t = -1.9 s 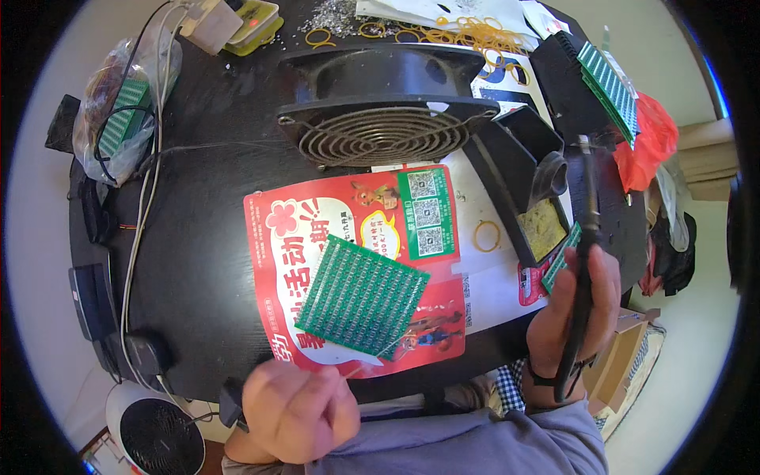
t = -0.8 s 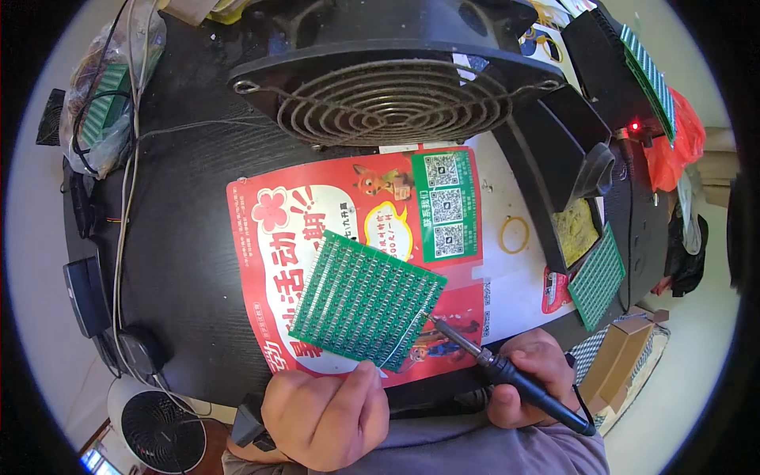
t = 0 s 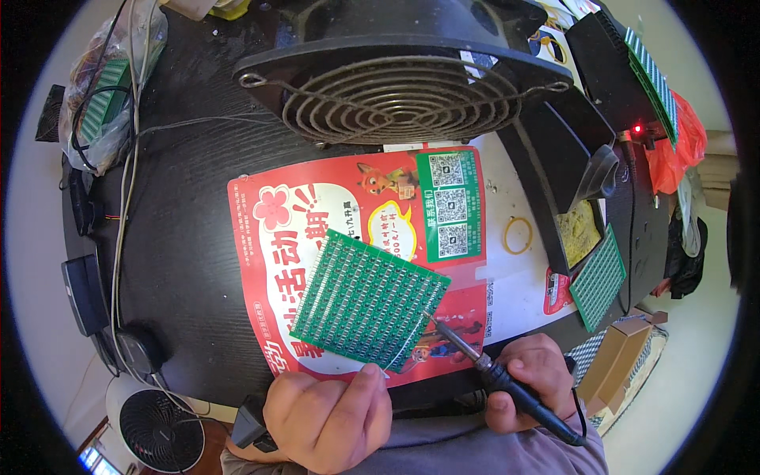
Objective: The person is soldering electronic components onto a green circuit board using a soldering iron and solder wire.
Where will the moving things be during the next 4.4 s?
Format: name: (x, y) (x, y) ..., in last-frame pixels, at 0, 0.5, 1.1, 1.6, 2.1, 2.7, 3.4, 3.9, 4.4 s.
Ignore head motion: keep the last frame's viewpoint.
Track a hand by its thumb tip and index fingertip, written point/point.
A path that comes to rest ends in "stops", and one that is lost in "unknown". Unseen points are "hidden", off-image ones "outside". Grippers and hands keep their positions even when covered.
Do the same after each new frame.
black soldering iron: (499, 376) (501, 376) (495, 382) (492, 383) (489, 388) stops
left hand: (361, 382)/(368, 370) (361, 377)/(371, 364) (361, 379)/(369, 368) (366, 381)/(375, 367) (365, 382)/(373, 367) (375, 379)/(375, 364) (380, 374)/(377, 362) stops
right hand: (479, 395)/(507, 368) (479, 396)/(510, 362) (478, 398)/(503, 370) (475, 400)/(501, 378) (475, 404)/(502, 382) (472, 406)/(499, 386) stops

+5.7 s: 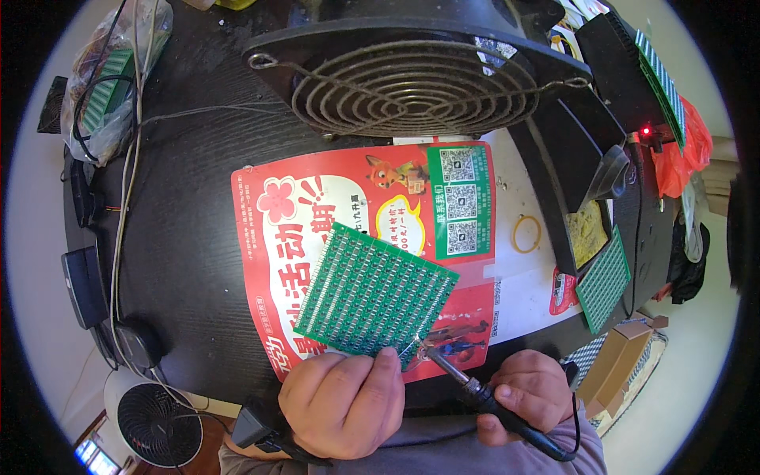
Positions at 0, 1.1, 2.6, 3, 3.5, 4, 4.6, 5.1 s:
black soldering iron: (488, 399) (619, 337) (496, 389) (488, 395) (489, 393) (485, 399) stops
solder wire: (410, 355) (383, 379) (402, 354) (402, 355) (404, 355) (403, 357) stops
left hand: (383, 366)/(384, 355) (343, 401)/(354, 391) (365, 384)/(369, 373) (365, 385)/(371, 373) (367, 387)/(372, 374) (368, 384)/(373, 372) (365, 388)/(375, 375) (369, 382)/(375, 370)
right hand: (474, 411)/(499, 393) (603, 386)/(639, 319) (472, 408)/(508, 378) (468, 410)/(496, 387) (470, 411)/(498, 390) (467, 413)/(494, 395) stops

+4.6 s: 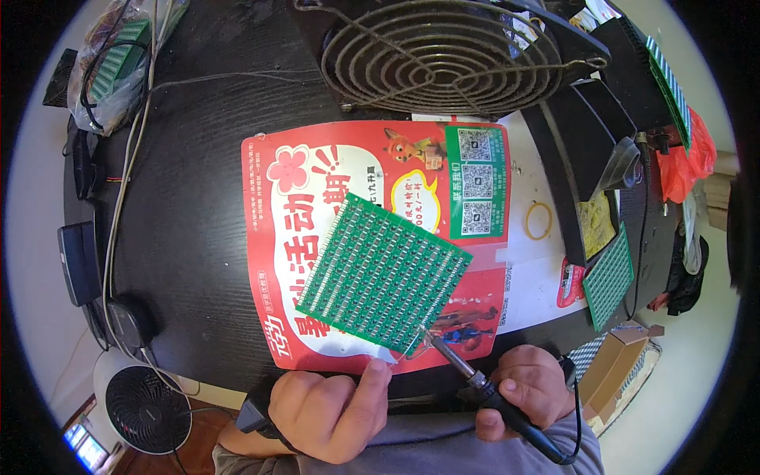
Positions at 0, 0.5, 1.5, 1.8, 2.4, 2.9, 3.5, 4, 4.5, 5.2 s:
black soldering iron: (489, 392) (487, 396) (482, 403) (481, 399) (479, 392) (480, 405) (480, 406) (481, 403) stops
left hand: (365, 376)/(378, 362) (370, 370)/(377, 357) (373, 375)/(378, 356) (374, 377)/(378, 358) (377, 374)/(373, 374) stops
right hand: (469, 408)/(500, 388) (469, 411)/(500, 392) (466, 414)/(492, 398) stops

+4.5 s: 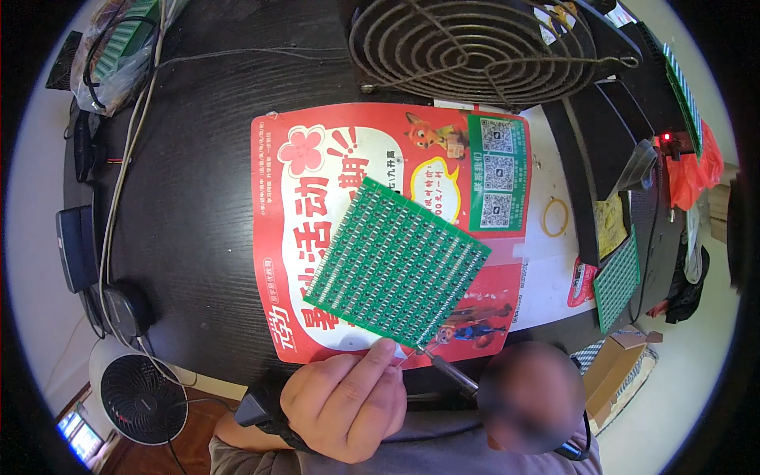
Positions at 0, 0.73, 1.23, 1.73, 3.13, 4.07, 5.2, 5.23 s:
black soldering iron: (487, 399) (488, 397) (482, 393) (498, 403) (504, 397) (657, 275) (639, 310) (637, 308)
solder wire: (410, 355) (408, 356) (400, 355) (401, 356) (407, 365) (277, 353) (346, 312) (331, 301)
left hand: (387, 371)/(382, 371) (384, 367)/(381, 374) (375, 367)/(375, 373) (381, 373)/(377, 369) (367, 385)/(376, 377) (208, 350)/(185, 337) (293, 347)/(285, 328) (257, 325)/(252, 307)
right hand: (483, 427)/(511, 399) (475, 417)/(505, 395) (468, 414)/(497, 390) (495, 432)/(515, 392) (510, 422)/(525, 384) (616, 268)/(660, 246) (607, 395)/(637, 326) (620, 396)/(658, 310)

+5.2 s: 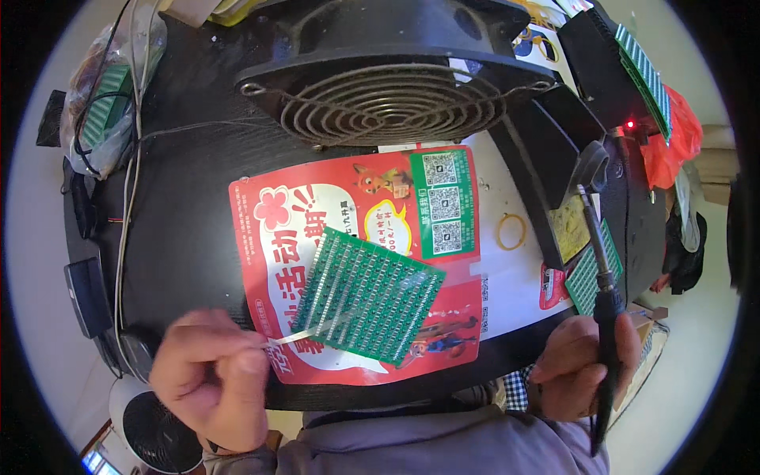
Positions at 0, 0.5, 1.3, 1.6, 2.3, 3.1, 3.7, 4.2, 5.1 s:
black soldering iron: (608, 306) (565, 344) (546, 322) (523, 385) (498, 383) stops
solder wire: (309, 332) (375, 347) (363, 370) (362, 383) (368, 363) (369, 362) (375, 359) (368, 366) (368, 364)
left hand: (251, 358)/(247, 344) (306, 363)/(293, 355) (318, 398)/(303, 386) (328, 407)/(308, 400) (328, 394)/(307, 387) (327, 388)/(307, 383) (326, 384)/(310, 376) (330, 392)/(310, 387) (331, 388)/(315, 381)
right hand: (598, 394)/(631, 306) (544, 388)/(595, 342) (587, 407)/(596, 350) (530, 428)/(551, 378) (496, 412)/(520, 375) (503, 408)/(524, 369) (503, 405)/(526, 366) (494, 401)/(522, 370) (503, 404)/(524, 369)

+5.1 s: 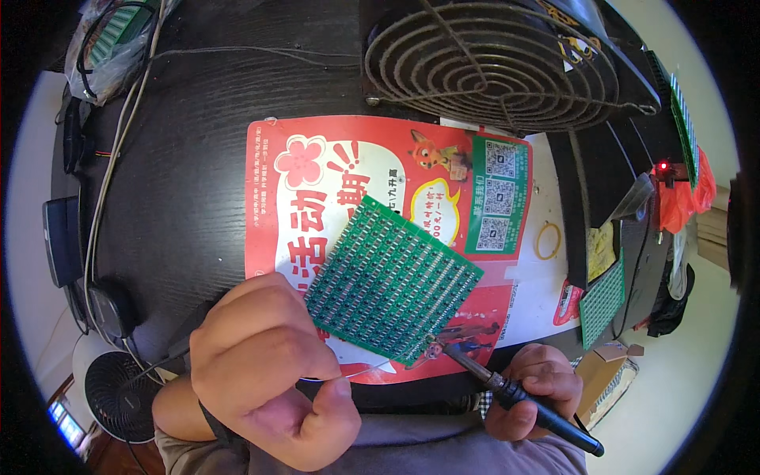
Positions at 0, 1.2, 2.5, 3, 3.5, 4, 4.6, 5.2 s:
black soldering iron: (509, 392) (506, 393) (528, 392) (554, 371) (542, 369) (623, 281) (510, 376) (504, 367)
solder wire: (389, 362) (389, 361) (410, 313) (421, 304) (431, 320) (418, 317) (414, 312) (410, 307)
green circuit board: (392, 280) (392, 280) (392, 280) (391, 282) (405, 297) (409, 315) stops
left hand: (340, 385)/(324, 376) (337, 385)/(322, 376) (338, 366)/(334, 357) (341, 334)/(344, 323) (362, 343)/(361, 336) (327, 350)/(330, 342) (342, 342)/(339, 339) (343, 339)/(345, 335)
right hand: (511, 415)/(533, 382) (498, 410)/(528, 384) (537, 415)/(552, 380) (548, 415)/(569, 370) (503, 399)/(561, 367) (598, 281)/(638, 261) (488, 392)/(534, 370) (479, 381)/(521, 361)

